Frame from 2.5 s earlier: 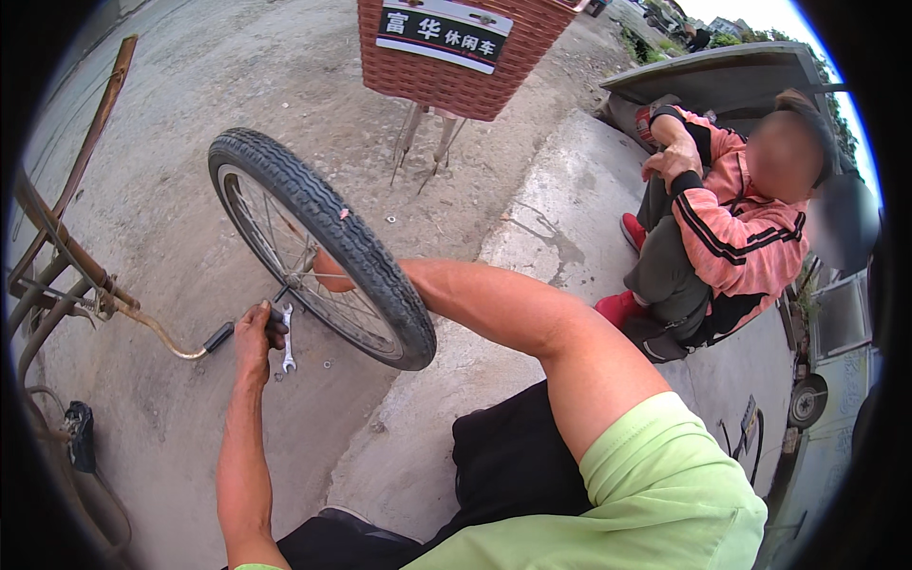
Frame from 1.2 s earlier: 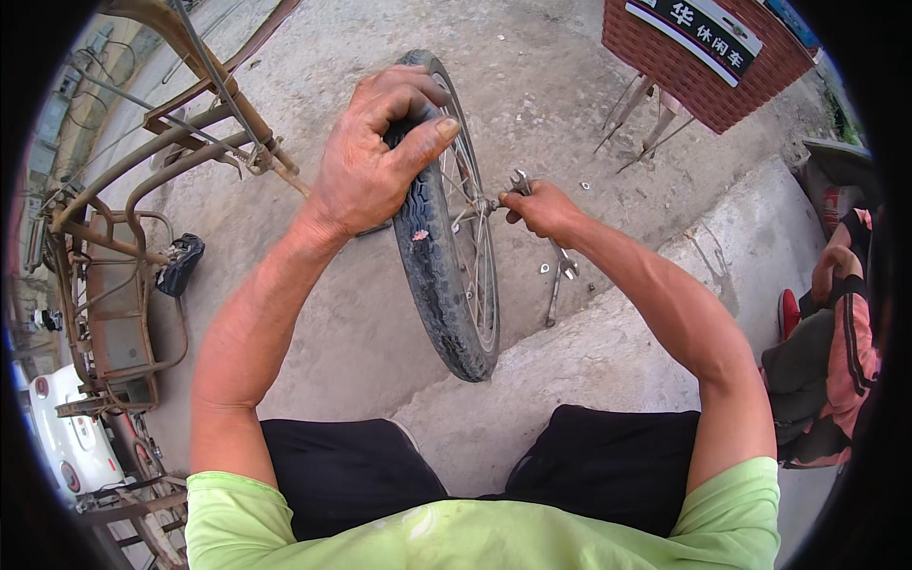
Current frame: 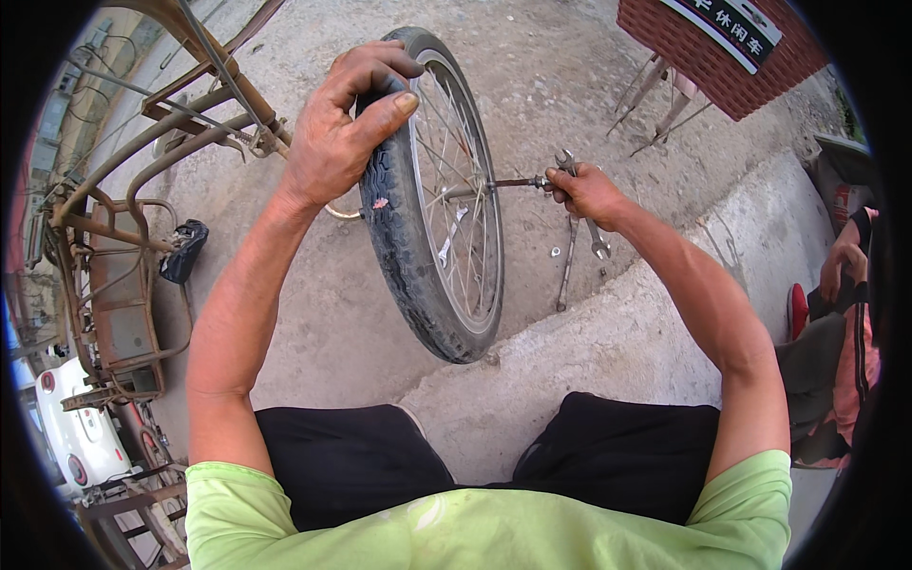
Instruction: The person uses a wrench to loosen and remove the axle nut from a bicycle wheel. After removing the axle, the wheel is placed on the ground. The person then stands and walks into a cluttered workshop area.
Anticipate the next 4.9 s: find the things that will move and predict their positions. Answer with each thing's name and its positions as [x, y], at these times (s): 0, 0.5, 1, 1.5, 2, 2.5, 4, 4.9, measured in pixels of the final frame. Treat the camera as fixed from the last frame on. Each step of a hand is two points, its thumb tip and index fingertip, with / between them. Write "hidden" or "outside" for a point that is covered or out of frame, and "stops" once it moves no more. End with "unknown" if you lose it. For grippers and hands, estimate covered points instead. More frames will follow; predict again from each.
spoked bicycle wheel with black tire: [435, 195] [441, 193] [448, 191] [448, 187] [455, 184] [455, 188] [404, 190] [406, 191]
threaded steel axle rod: [522, 181] [540, 174] [554, 180] [553, 182] [561, 197] [569, 219] [511, 192] [496, 194]
large silver double open-end wrench: [586, 208] [610, 213] [622, 213] [610, 215] [614, 231] [618, 243] [596, 210] [560, 197]
left hand: [404, 105]/[402, 101] [394, 98]/[390, 98] [390, 96]/[394, 93] [389, 104]/[395, 100] [401, 112]/[406, 108] [399, 114]/[405, 107] [309, 160]/[305, 96] [323, 147]/[319, 86]
right hand: [546, 172]/[550, 191] [580, 174]/[582, 192] [594, 174]/[592, 182] [586, 182]/[583, 188] [585, 204]/[587, 211] [588, 217]/[590, 223] [554, 193]/[553, 197] [535, 188]/[541, 180]

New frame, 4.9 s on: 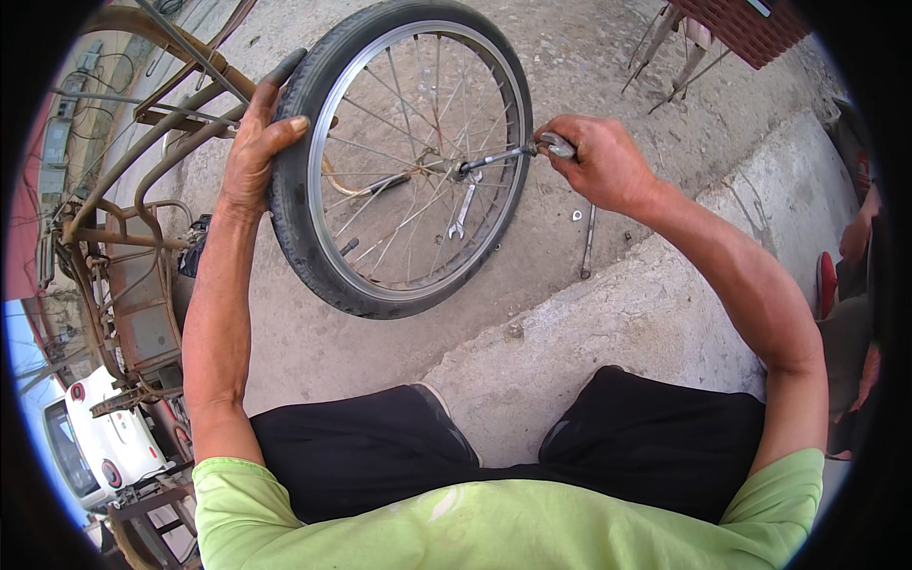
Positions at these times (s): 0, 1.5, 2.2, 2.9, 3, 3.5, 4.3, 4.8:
spoked bicycle wheel with black tire: [403, 160] [408, 157] [374, 146] [473, 166] [471, 169] [469, 108] [465, 134] [460, 129]
threaded steel axle rod: [503, 155] [509, 161] [606, 166] [660, 180] [661, 179] [653, 175] [663, 177] [658, 170]
large silver double open-end wrench: [573, 154] [593, 153] [672, 172] [714, 196] [715, 196] [712, 190] stops
left hand: [306, 123]/[301, 64] [312, 112]/[309, 57] [289, 147]/[275, 91] [484, 258]/[521, 231] [482, 262]/[521, 238] [476, 183]/[484, 112] [394, 166]/[396, 168] [389, 161]/[390, 157]
right hand: [545, 146]/[551, 137] [553, 152]/[553, 160] [634, 150]/[635, 158] [684, 166]/[686, 179] [685, 166]/[686, 177] [680, 164]/[682, 175] [685, 168]/[687, 179] [683, 162]/[683, 171]

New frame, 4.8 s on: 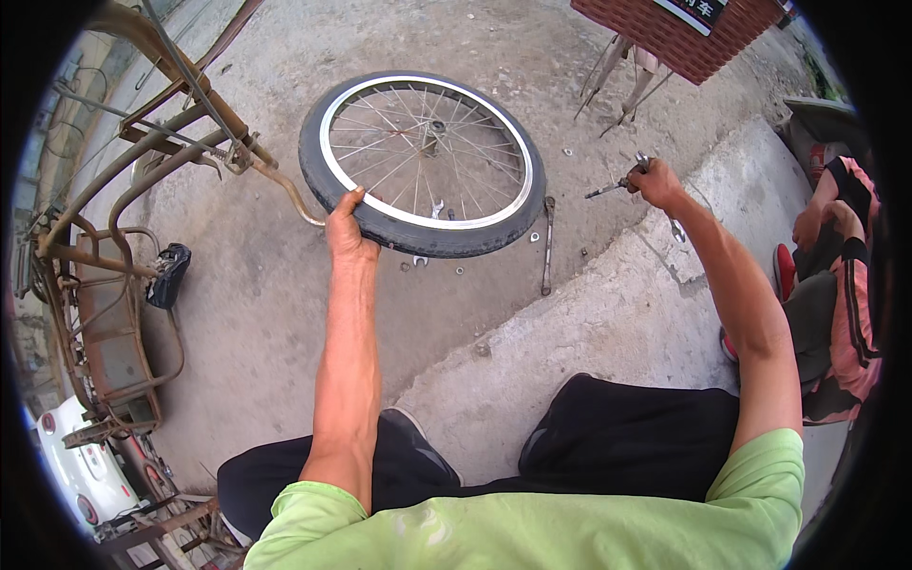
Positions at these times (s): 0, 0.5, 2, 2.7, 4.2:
spoked bicycle wheel with black tire: [423, 160] [435, 81] [384, 144] [348, 171] [370, 172]
threaded steel axle rod: [608, 188] [609, 192] [583, 170] [490, 158] [538, 299]
large silver double open-end wrench: [661, 198] [660, 199] [636, 208] [543, 226] [582, 322]
left hand: [358, 190]/[358, 187] [458, 179]/[416, 123] [333, 113]/[332, 105] [258, 167]/[266, 173] [349, 213]/[342, 200]
right hand: [631, 178]/[633, 186] [631, 181]/[632, 190] [611, 158]/[618, 174] [538, 153]/[539, 173] [570, 303]/[571, 308]

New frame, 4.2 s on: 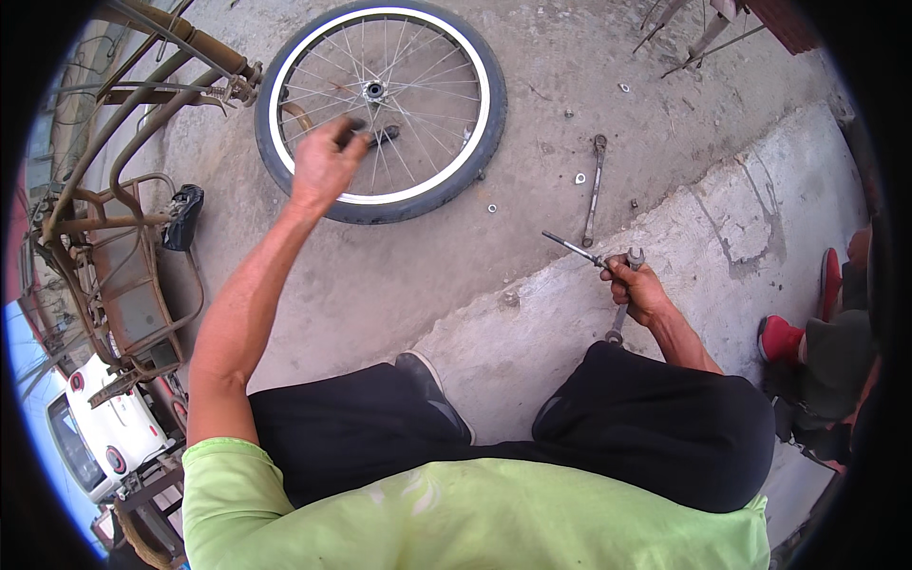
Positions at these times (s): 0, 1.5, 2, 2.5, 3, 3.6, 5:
large silver double open-end wrench: [626, 296] [621, 283] [614, 239] stops
small dark metal bearing ring: hidden [515, 189] [602, 226] [609, 233] [625, 221] [642, 207] [758, 188]
left hand: [363, 142]/[356, 128] [523, 192]/[519, 182] [602, 225]/[612, 209] [606, 239]/[619, 223] [625, 222]/[622, 211] [617, 208]/[612, 205] [591, 232]/[589, 228]
right hand: [612, 261]/[612, 267] [599, 269]/[600, 273] [616, 229]/[606, 234] [630, 231]/[624, 238] [642, 223]/[638, 216] [663, 211]/[655, 212] [762, 195]/[758, 191]

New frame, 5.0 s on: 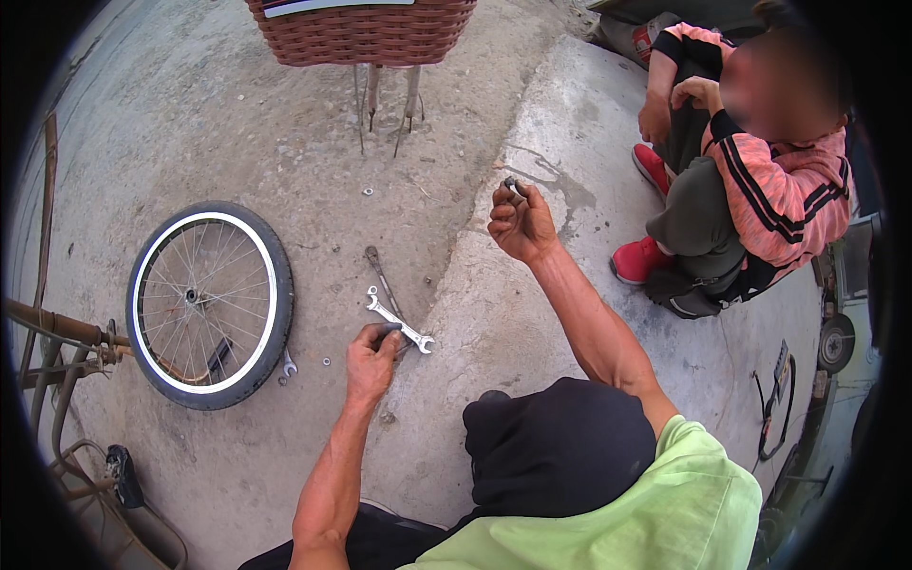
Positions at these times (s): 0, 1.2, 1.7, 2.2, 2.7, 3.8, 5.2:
large silver double open-end wrench: [400, 323] [400, 323] [400, 323] [393, 328] [391, 307] stops
small dark metal bearing ring: [510, 182] [448, 231] [364, 314] [307, 373] stops
left hand: [396, 334]/[396, 331] [380, 368]/[369, 356] [336, 361]/[334, 360] [396, 385]/[389, 369] [409, 388]/[403, 372] [436, 388]/[405, 345] [455, 418]/[430, 383]
right hand: [518, 183]/[510, 186] [456, 232]/[444, 235] [425, 335]/[439, 337] [434, 355]/[453, 343] [447, 319]/[462, 320] [452, 331]/[460, 326] [454, 331]/[459, 325]

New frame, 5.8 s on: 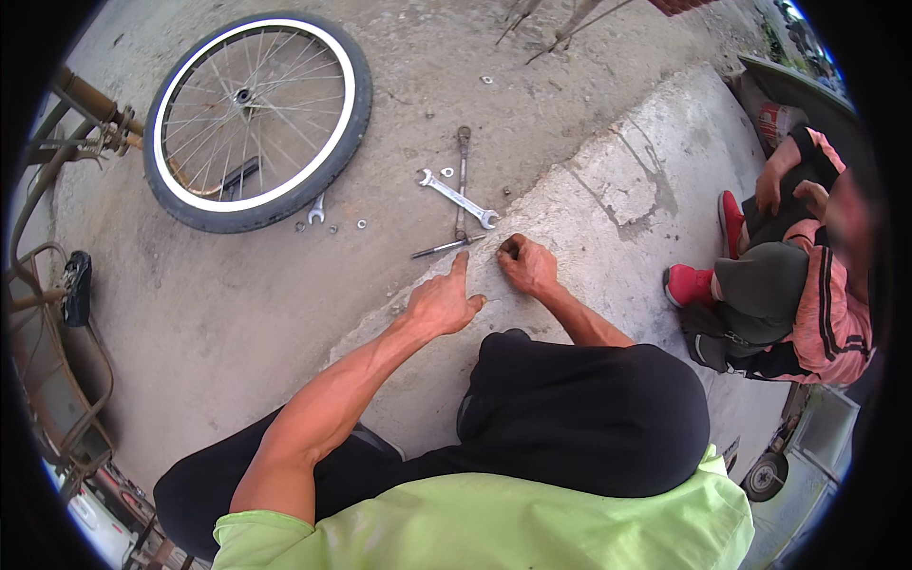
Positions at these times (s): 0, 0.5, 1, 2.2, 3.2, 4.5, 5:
threaded steel axle rod: [447, 247] [454, 250] [462, 257] [572, 151] stops
left hand: [480, 299]/[460, 248] [492, 290]/[483, 240] [479, 297]/[471, 268] [493, 300]/[484, 273] [475, 306]/[468, 283] [465, 304]/[456, 268] [478, 297]/[470, 271]
right hand: [498, 254]/[505, 252] [486, 252]/[484, 235] [480, 264]/[483, 258] [530, 232]/[521, 228] [502, 261]/[497, 257] [521, 210]/[536, 190] [513, 212]/[534, 184]

